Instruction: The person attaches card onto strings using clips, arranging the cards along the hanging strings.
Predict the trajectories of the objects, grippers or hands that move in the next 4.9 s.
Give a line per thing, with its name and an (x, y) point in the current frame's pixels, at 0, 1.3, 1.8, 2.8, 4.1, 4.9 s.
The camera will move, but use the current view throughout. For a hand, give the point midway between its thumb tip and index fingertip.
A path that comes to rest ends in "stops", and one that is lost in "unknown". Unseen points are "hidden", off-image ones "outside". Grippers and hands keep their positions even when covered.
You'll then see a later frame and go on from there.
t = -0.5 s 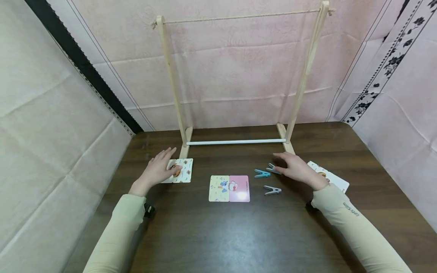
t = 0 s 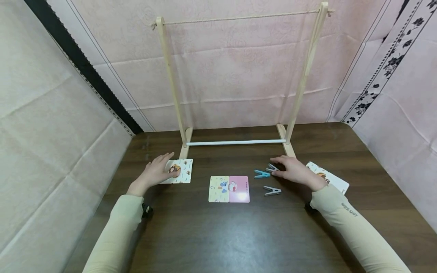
white monkey card: (176, 171) (173, 169) (170, 162) (174, 141) (207, 100) (224, 87)
gray clothespin: (272, 168) (272, 169) (272, 167) (284, 149) (307, 128) (322, 100)
left hand: (175, 163) (160, 160) (158, 151) (167, 133) (202, 88) (218, 73)
right hand: (271, 166) (268, 168) (268, 168) (280, 152) (304, 126) (319, 97)

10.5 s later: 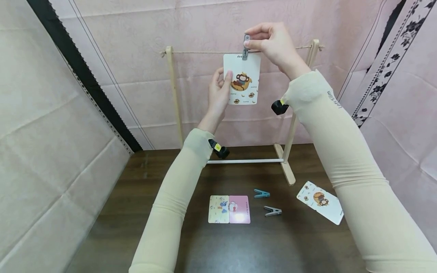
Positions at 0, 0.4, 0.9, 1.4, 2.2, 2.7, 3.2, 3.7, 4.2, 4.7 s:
left hand: (229, 69) (231, 69) (232, 70) (233, 73) (232, 86) (228, 93) (222, 97) (215, 101) (204, 107) (192, 112)
right hand: (243, 39) (242, 41) (243, 41) (243, 41) (258, 33) (272, 37) (279, 45) (288, 54) (295, 64) (303, 77)

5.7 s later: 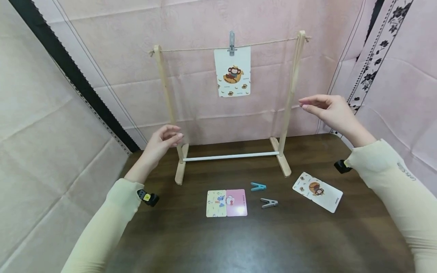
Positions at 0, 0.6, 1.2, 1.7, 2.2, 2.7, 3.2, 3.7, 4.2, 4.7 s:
left hand: (180, 132) (179, 142) (184, 149) (191, 157) (196, 160) (204, 169) (212, 177) (214, 187) (217, 192) (217, 194)
right hand: (300, 104) (297, 121) (290, 137) (285, 150) (276, 167) (274, 179) (272, 192) (269, 198) (266, 201) (265, 202)

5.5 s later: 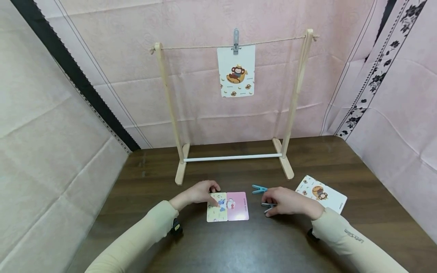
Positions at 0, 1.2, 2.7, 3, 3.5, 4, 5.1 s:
pink and yellow cartoon card: (227, 206) (223, 201) (202, 139) (191, 120) (187, 103) (189, 93) (193, 81)
gray clothespin: (269, 207) (264, 198) (265, 149) (265, 141) (265, 122) (265, 105) (248, 54)
left hand: (218, 198) (214, 193) (187, 142) (176, 128) (174, 114) (177, 106) (181, 95)
right hand: (262, 209) (261, 200) (264, 150) (263, 143) (263, 124) (264, 107) (249, 48)

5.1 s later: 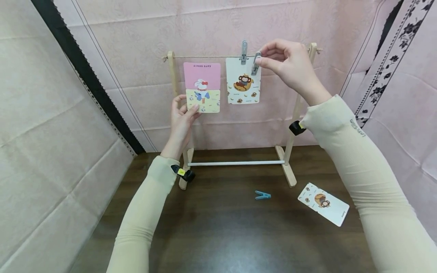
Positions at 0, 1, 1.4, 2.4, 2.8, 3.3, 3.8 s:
gray clothespin: (256, 64) (229, 39) (220, 42) (214, 48) (208, 50) (206, 52) (206, 55)
right hand: (256, 58) (229, 32) (221, 36) (213, 40) (207, 42) (206, 44) (203, 47)

